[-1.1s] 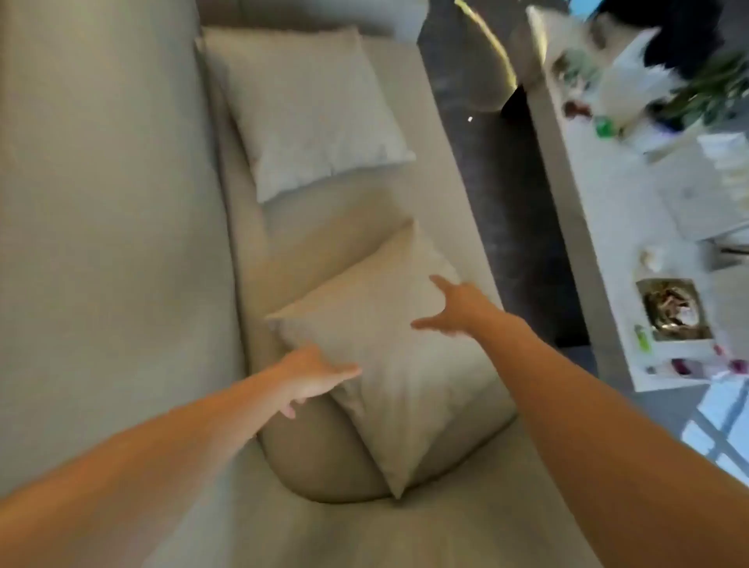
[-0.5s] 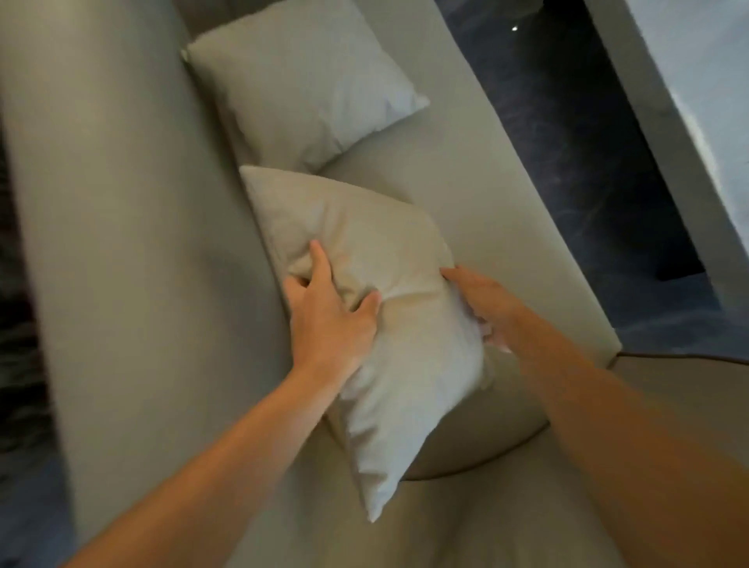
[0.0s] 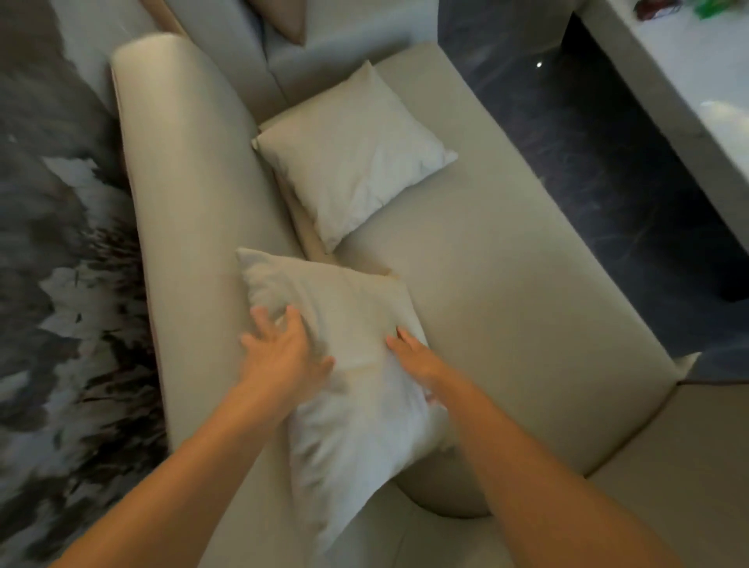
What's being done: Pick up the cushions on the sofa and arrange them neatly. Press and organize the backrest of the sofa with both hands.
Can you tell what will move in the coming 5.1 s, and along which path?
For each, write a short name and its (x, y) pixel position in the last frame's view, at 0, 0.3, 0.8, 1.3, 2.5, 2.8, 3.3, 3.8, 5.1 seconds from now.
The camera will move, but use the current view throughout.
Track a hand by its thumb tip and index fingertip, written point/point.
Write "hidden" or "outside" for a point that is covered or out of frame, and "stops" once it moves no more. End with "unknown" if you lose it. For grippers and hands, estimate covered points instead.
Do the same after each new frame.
light beige square cushion: (345, 381) (265, 334) stops
light beige square cushion: (351, 152) (351, 152) (345, 158) (313, 131) (245, 118) stops
curved beige sofa section: (445, 293) (445, 293) (445, 293) (445, 293) (445, 293) (445, 293) (466, 409) (448, 379) (386, 317)
left hand: (334, 350)/(289, 297) (345, 205)/(322, 198) (349, 211)/(311, 205) (284, 142)/(269, 134) (265, 533)/(222, 502) outside outside outside (259, 546)/(253, 476)
right hand: (387, 335)/(398, 327) (395, 205)/(403, 196) (368, 163)/(389, 139) (351, 139)/(372, 139) (467, 544)/(454, 516) outside outside outside outside/(336, 484)

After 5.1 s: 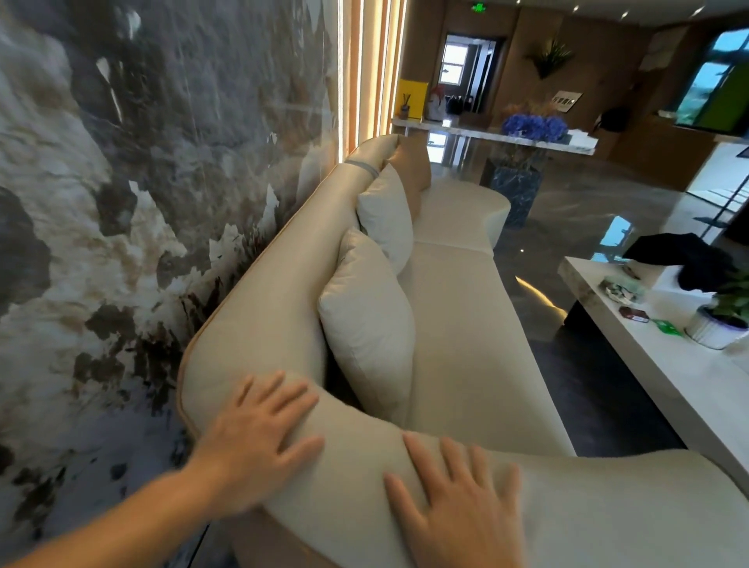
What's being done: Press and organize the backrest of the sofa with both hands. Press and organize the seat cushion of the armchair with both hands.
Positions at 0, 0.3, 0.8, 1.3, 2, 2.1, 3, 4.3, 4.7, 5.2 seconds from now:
curved beige sofa section: (433, 381) (429, 357) hidden hidden hidden hidden hidden hidden hidden hidden
left hand: (324, 431)/(321, 395) (347, 457)/(336, 416) (344, 520)/(340, 459) unknown

